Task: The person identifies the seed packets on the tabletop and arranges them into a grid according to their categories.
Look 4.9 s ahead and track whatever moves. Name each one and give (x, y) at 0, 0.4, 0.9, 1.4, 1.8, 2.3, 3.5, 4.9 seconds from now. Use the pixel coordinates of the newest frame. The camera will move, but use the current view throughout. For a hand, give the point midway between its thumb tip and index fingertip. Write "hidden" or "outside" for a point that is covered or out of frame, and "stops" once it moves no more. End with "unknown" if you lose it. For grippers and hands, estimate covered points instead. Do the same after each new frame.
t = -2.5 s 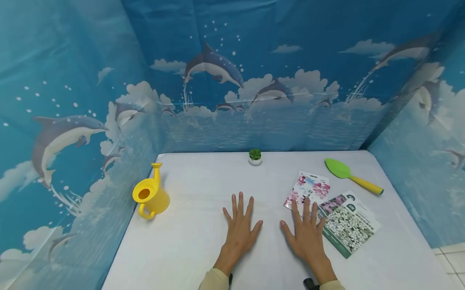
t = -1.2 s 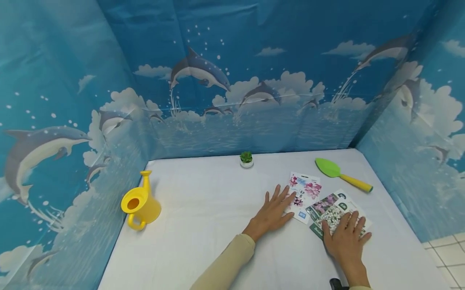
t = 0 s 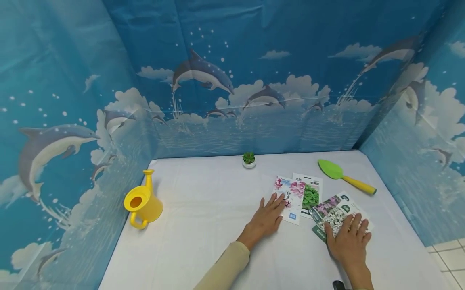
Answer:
pink blossom seed packet: (288, 199) (280, 201) (268, 204) (261, 208) (254, 212) (254, 214) (248, 220) hidden
white flower seed packet: (343, 226) (343, 226) (343, 225) (340, 224) (335, 223) hidden (321, 223) (294, 230)
left hand: (291, 208) (284, 211) (273, 214) (265, 218) (261, 223) (262, 212) (256, 217) unknown

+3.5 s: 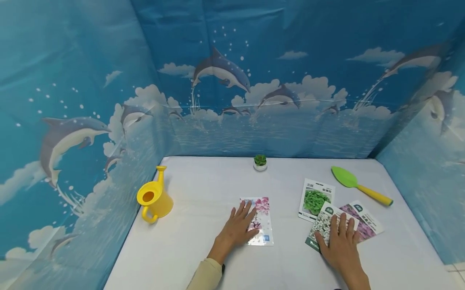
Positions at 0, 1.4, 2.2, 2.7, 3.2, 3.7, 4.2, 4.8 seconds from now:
pink blossom seed packet: (256, 221) hidden (251, 239) (251, 241) (251, 244) stops
white flower seed packet: (332, 230) (303, 234) (296, 239) (295, 242) (294, 243) stops
right hand: (333, 224) (302, 228) (294, 234) (293, 237) stops

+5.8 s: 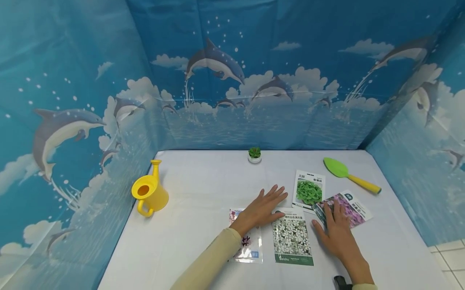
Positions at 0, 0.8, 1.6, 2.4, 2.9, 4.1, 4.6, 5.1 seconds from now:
green vegetable seed packet: (309, 192) (309, 191) (306, 189) (297, 185) (288, 183) (270, 182) (264, 181) (259, 181)
purple flower seed packet: (342, 213) (342, 212) hidden (342, 211) hidden (336, 203) (330, 198) (323, 193)
left hand: (293, 203) (305, 201) (303, 200) (294, 194) (285, 193) (267, 192) (261, 192) (256, 193)
right hand: (326, 213) (340, 214) unknown

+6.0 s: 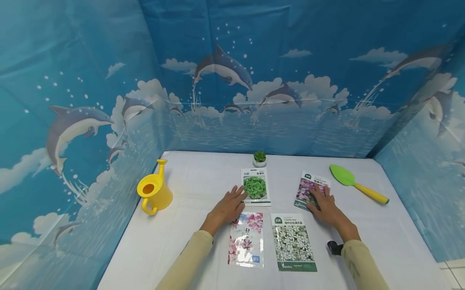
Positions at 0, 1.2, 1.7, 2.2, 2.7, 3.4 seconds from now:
purple flower seed packet: (312, 192) (294, 188) (289, 188) stops
right hand: (315, 196) (297, 192) (291, 192) (290, 191) (285, 208) (285, 232)

